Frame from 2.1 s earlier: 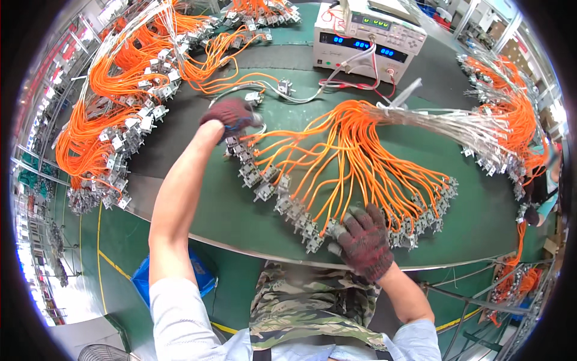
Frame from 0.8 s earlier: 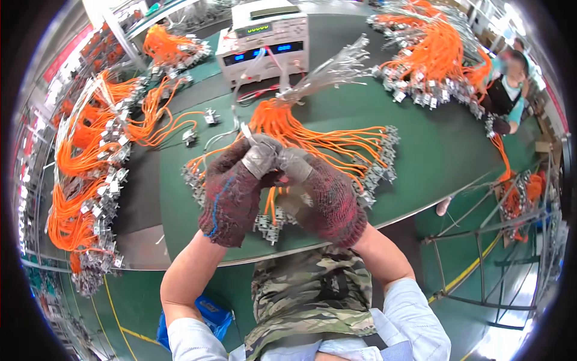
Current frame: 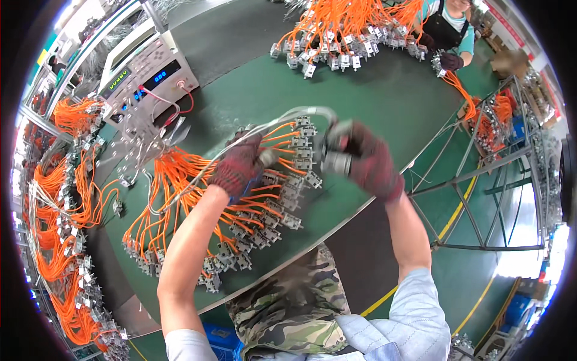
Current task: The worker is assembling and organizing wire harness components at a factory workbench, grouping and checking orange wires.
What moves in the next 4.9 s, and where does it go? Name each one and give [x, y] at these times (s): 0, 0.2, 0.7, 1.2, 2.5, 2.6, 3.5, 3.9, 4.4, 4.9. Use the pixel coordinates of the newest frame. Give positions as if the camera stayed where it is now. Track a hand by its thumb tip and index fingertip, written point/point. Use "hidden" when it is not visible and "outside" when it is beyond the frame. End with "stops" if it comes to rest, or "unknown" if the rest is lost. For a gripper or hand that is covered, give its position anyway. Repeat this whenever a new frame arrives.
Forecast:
test probe with gray cable: [328, 146] [323, 102] [314, 103] [314, 107] [320, 107] [320, 108] [312, 117] [319, 122] [320, 127] [320, 135]
left hand: [275, 157]/[270, 135] [274, 138]/[272, 136] stops
right hand: [326, 164]/[331, 147] [320, 105]/[322, 95] [317, 98]/[315, 93] [313, 102]/[313, 99] [320, 108]/[323, 101] [318, 110]/[322, 102] [306, 126]/[311, 117] [315, 130]/[320, 121] [313, 135]/[316, 125] [314, 144]/[315, 128]

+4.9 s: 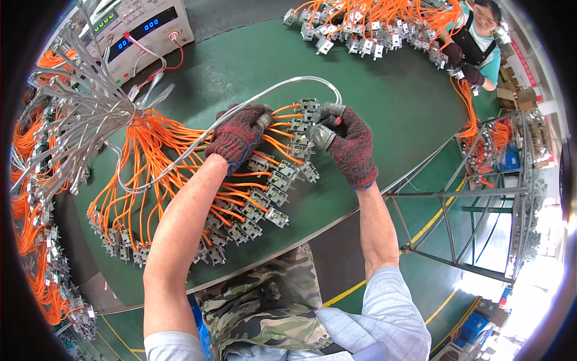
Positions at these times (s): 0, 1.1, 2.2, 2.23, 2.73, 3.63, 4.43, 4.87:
test probe with gray cable: [326, 123] [338, 162] [318, 150] [319, 152] [313, 159] [309, 159] [304, 150] [284, 146]
left hand: [270, 118]/[264, 112] [268, 115]/[268, 113] [269, 116]/[268, 113] [271, 115]/[268, 112] [274, 115]/[267, 112] [271, 117]/[269, 105] [246, 158]/[251, 151] [248, 156]/[253, 152]
right hand: [316, 131]/[320, 113] [334, 159]/[343, 149] [306, 150]/[314, 141] [306, 151]/[313, 141] [300, 162]/[308, 147] [298, 164]/[303, 152] [290, 157]/[296, 144] [271, 150]/[276, 136]

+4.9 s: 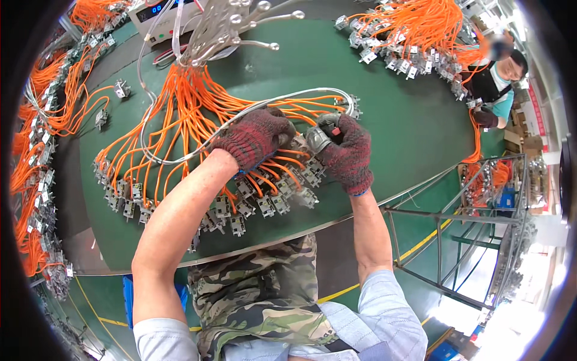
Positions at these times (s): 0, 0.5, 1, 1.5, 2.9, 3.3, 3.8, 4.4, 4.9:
test probe with gray cable: [325, 133] [329, 140] [342, 163] [326, 167] [338, 185] [320, 200] [311, 207] [306, 201] [293, 161]
left hand: [283, 136]/[288, 135] [281, 138]/[286, 133] [279, 136]/[286, 130] [281, 136]/[288, 131] [285, 135]/[289, 129] [285, 135]/[289, 129] [285, 133]/[289, 128] [285, 136]/[289, 129] [154, 166]/[147, 140]
right hand: [313, 134]/[319, 122] [320, 142]/[328, 131] [329, 165]/[336, 155] [314, 168]/[321, 158] [332, 183]/[338, 176] [312, 202]/[323, 192] [296, 207]/[310, 198] [292, 199]/[303, 191] [279, 162]/[287, 151]

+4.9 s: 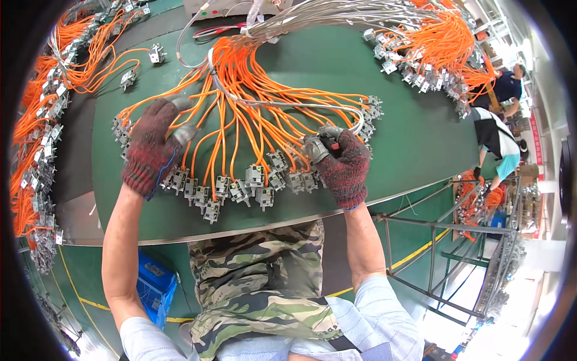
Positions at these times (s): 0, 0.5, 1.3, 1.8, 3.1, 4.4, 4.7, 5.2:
test probe with gray cable: [325, 144] [322, 146] [328, 153] [310, 161] [307, 201] [293, 181] [310, 165] [363, 124]
left hand: [189, 128]/[187, 101] [155, 122]/[141, 98] [156, 120]/[143, 96] [156, 119]/[144, 96] [136, 114]/[135, 114] [137, 119]/[134, 119] [147, 130]/[139, 135] [193, 178]/[172, 159]
right hand: [312, 143]/[320, 135] [311, 145]/[318, 139] [312, 151]/[319, 145] [297, 162]/[304, 152] [290, 206]/[305, 191] [281, 180]/[292, 170] [301, 163]/[310, 154] [356, 125]/[360, 120]

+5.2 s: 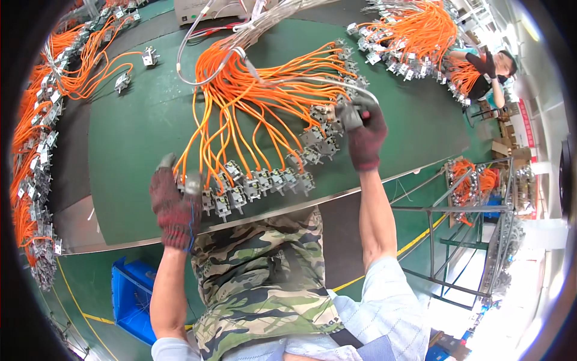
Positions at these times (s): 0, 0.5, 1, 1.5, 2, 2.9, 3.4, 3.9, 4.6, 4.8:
test probe with gray cable: [353, 111] [336, 147] [335, 154] [330, 146] [328, 147] [338, 175] [322, 169] [309, 168] [297, 185] [295, 186]
left hand: [191, 173]/[169, 156] [211, 221]/[161, 178] [223, 221]/[166, 179] [218, 216]/[168, 179] [218, 215]/[167, 179] [218, 212]/[166, 177] [218, 214]/[168, 179] stops
right hand: [347, 112]/[351, 107] [331, 151]/[333, 142] [327, 156]/[327, 146] [319, 147]/[325, 139] [319, 147]/[321, 141] [327, 172]/[332, 165] [312, 168]/[314, 161] [300, 168]/[305, 158] [282, 188]/[292, 173] [281, 190]/[291, 174]

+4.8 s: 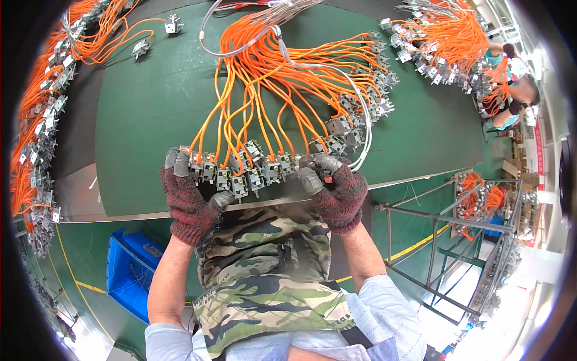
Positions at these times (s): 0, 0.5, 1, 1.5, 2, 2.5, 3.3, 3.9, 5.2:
test probe with gray cable: [316, 174] [308, 186] [310, 167] [272, 136] [275, 134] [316, 153] [320, 163] [307, 159] [292, 190]
left hand: [234, 195]/[183, 152] [236, 195]/[184, 151] [233, 193]/[186, 151] [236, 192]/[188, 149] [236, 191]/[190, 151] [255, 192]/[207, 155] [260, 191]/[213, 156] [257, 192]/[211, 156] [253, 192]/[212, 157]
right hand: [301, 176]/[314, 161] [289, 192]/[303, 174] [290, 174]/[305, 154] [265, 144]/[270, 126] [268, 144]/[267, 126] [303, 155]/[306, 142] [308, 160]/[311, 154] [295, 158]/[299, 148] [276, 192]/[292, 171]

